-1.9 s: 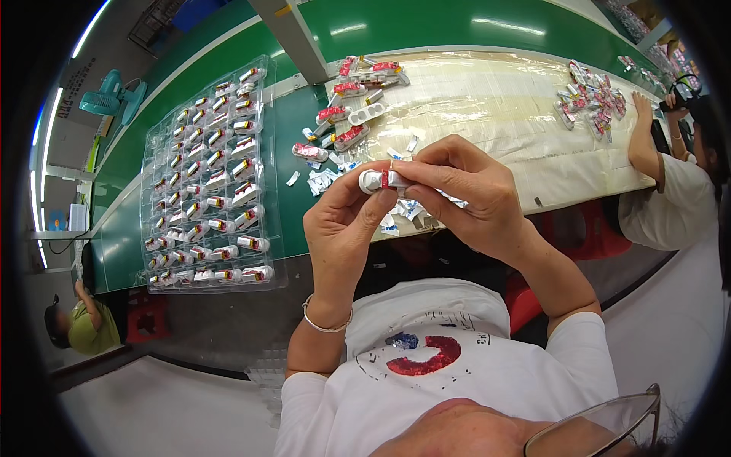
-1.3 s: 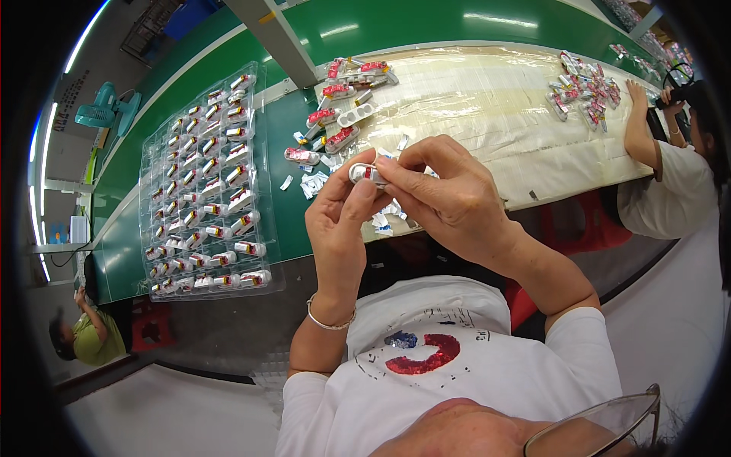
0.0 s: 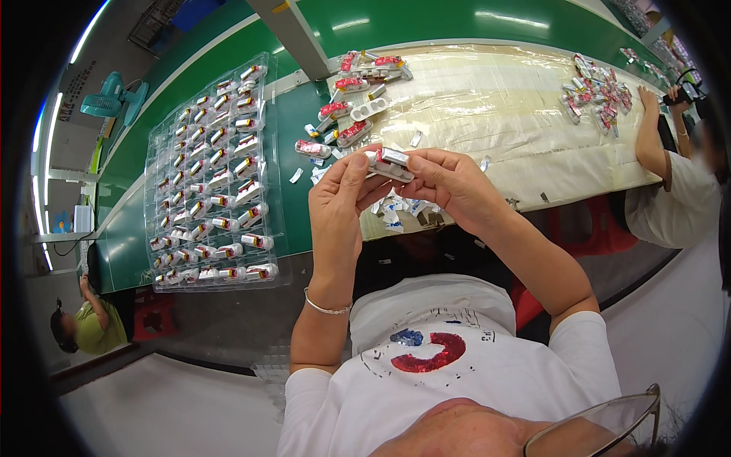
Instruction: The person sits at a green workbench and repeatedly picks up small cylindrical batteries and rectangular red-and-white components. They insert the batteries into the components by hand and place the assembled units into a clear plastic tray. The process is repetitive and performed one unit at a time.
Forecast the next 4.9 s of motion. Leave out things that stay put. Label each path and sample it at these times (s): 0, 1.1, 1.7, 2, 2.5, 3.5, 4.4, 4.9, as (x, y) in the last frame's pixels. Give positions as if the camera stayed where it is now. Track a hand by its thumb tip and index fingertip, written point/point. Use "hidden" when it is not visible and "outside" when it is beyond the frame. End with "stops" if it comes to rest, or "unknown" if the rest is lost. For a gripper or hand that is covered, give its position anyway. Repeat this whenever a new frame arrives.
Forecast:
red-and-white component with battery: (388, 165) (375, 168) (298, 168) (164, 227) (157, 224) hidden hidden hidden
red-and-white component with battery: (369, 109) (369, 109) (384, 108) (391, 108) (402, 108) (435, 120) (471, 129) (435, 175)
red-and-white component with battery: (353, 134) (353, 134) (353, 134) (353, 134) (353, 134) (353, 134) (388, 108) (356, 107)
left hand: (355, 156)/(374, 148) (363, 163)/(360, 150) (280, 179)/(280, 158) (157, 229)/(156, 224) (146, 225)/(147, 223) (145, 230)/(142, 222) (396, 123)/(400, 92) (436, 160)/(445, 156)
right hand: (413, 160)/(395, 162) (388, 161)/(373, 157) (372, 124)/(359, 108) (407, 101)/(389, 95) (420, 107)/(411, 98) (456, 96)/(448, 92) (493, 115)/(485, 103) (468, 158)/(460, 149)

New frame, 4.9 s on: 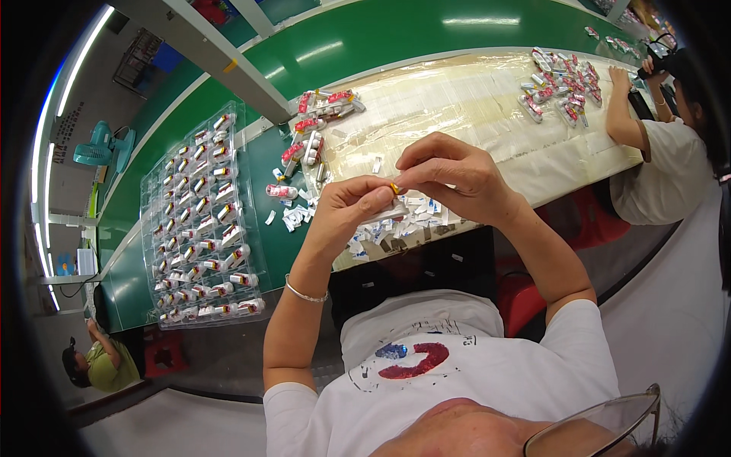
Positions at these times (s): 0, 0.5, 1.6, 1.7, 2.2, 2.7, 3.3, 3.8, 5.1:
red-and-white component with battery: (386, 206) (377, 220) (375, 224) (376, 223) (377, 213) (365, 206) (347, 205) (344, 212) (349, 215)
left hand: (385, 192)/(397, 184) (376, 202)/(389, 205) (372, 204)/(384, 207) (372, 204)/(384, 207) (363, 205)/(381, 205) (374, 215)/(360, 186) (358, 215)/(340, 190) (356, 221)/(342, 194) (355, 225)/(341, 203)
right hand: (413, 186)/(400, 181) (401, 199)/(397, 193) (397, 203)/(397, 201) (400, 194)/(394, 194) (405, 201)/(389, 182) (398, 187)/(384, 172) (381, 200)/(370, 177) (375, 216)/(354, 193) (375, 223)/(356, 185)

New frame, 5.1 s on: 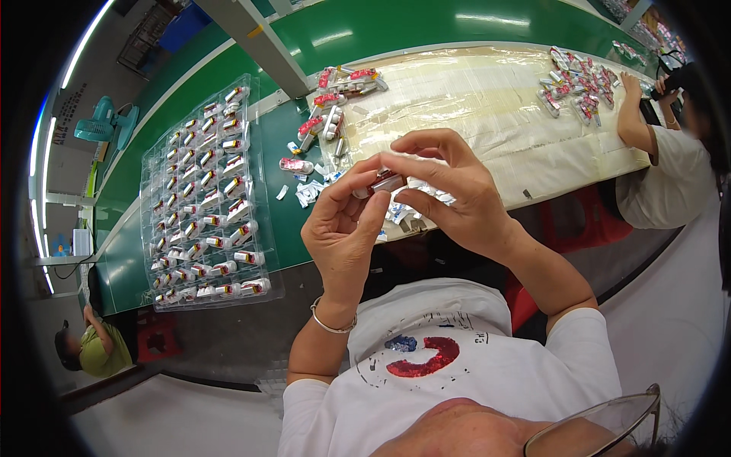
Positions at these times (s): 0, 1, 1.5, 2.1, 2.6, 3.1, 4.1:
red-and-white component with battery: (380, 184) (392, 184) (375, 172) (379, 175) (380, 170) (342, 169) (152, 239)
left hand: (381, 198)/(369, 174) (383, 206)/(375, 182) (345, 168)/(363, 156) (362, 173)/(368, 160) (372, 174)/(371, 158) (344, 181)/(340, 163) (153, 240)/(147, 228)
right hand: (404, 196)/(390, 154) (405, 196)/(395, 159) (399, 165)/(387, 160) (401, 162)/(387, 160) (396, 166)/(385, 155) (364, 160)/(356, 151) (383, 126)/(380, 121)

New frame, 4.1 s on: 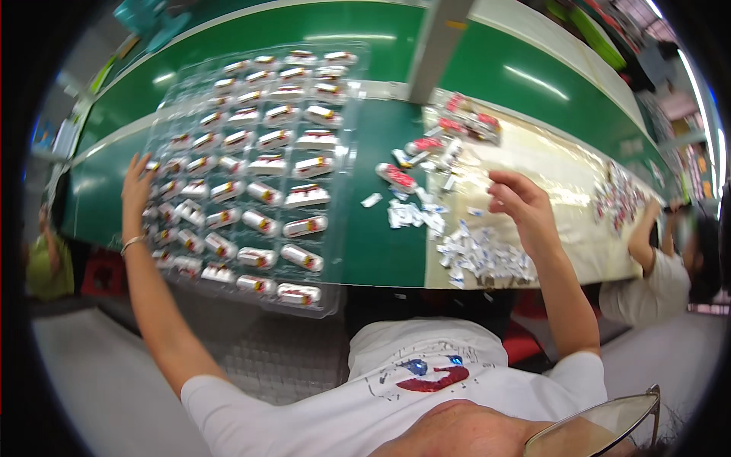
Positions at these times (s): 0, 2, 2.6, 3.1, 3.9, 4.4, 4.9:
red-and-white component with battery: (450, 154) (464, 247) (476, 256) (474, 256) (477, 255) (484, 247) (476, 235)
left hand: (153, 168)/(151, 151) (486, 245)/(482, 236) (490, 245)/(490, 247) (487, 245)/(487, 246) (488, 245)/(488, 245) (489, 245)/(491, 243) (487, 252)/(480, 219)
right hand: (502, 188)/(493, 177) (502, 249)/(506, 241) (509, 255)/(517, 254) (505, 248)/(514, 253) (511, 241)/(514, 245) (518, 244)/(503, 230) (524, 244)/(514, 221)

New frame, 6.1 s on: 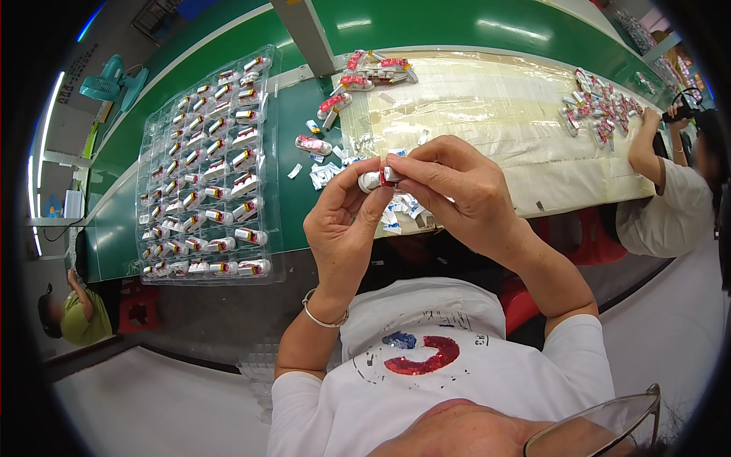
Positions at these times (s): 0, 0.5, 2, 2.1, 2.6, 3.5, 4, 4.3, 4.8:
red-and-white component with battery: (379, 178) (384, 182) (383, 183) (376, 173) (354, 163) (142, 182) (143, 190) hidden hidden
red-and-white component with battery: (395, 63) (395, 63) (395, 63) (395, 63) (395, 63) (395, 63) (395, 63) (395, 63) (434, 72)
red-and-white component with battery: hidden hidden hidden hidden (390, 76) (390, 76) (390, 76) (390, 76) (432, 90)
left hand: (387, 191)/(377, 159) (390, 196)/(380, 165) (375, 197)/(366, 172) (367, 186)/(361, 157) (323, 157)/(344, 146) (141, 182)/(139, 180) (138, 192)/(135, 174) (223, 158)/(228, 138) (408, 129)/(404, 90)
right hand: (408, 188)/(393, 162) (413, 195)/(399, 169) (401, 197)/(392, 152) (392, 185)/(381, 149) (381, 150)/(366, 144) (404, 115)/(395, 112) (413, 106)/(407, 100) (422, 85)/(427, 71) (450, 81)/(446, 72)

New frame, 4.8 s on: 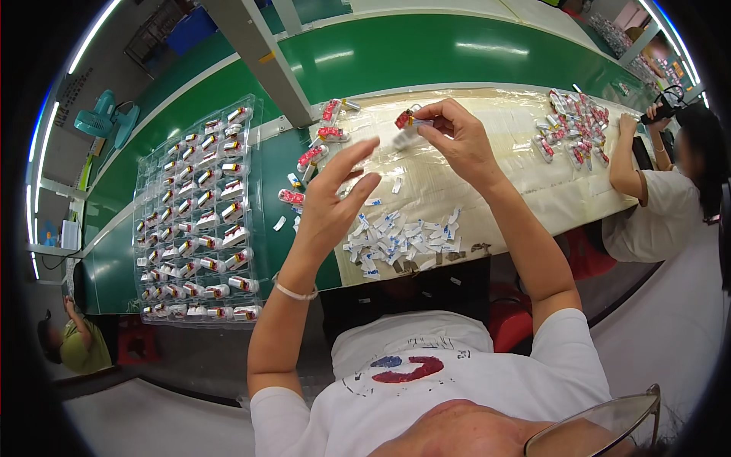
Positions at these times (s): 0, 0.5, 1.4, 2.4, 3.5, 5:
red-and-white component with battery: (407, 119) (449, 136) (382, 249) (384, 250) (368, 219) (363, 233)
red-and-white component with battery: (404, 138) (392, 151) (349, 161) stops
left hand: (382, 182)/(376, 143) (390, 171)/(384, 141) (382, 217)/(392, 218) (381, 219)/(389, 222) (377, 227)/(368, 197) (376, 240)/(361, 209)
right hand: (422, 127)/(419, 117) (470, 139)/(464, 128) (413, 220)/(409, 217) (406, 222)/(416, 218) (407, 211)/(397, 191) (399, 243)/(380, 219)

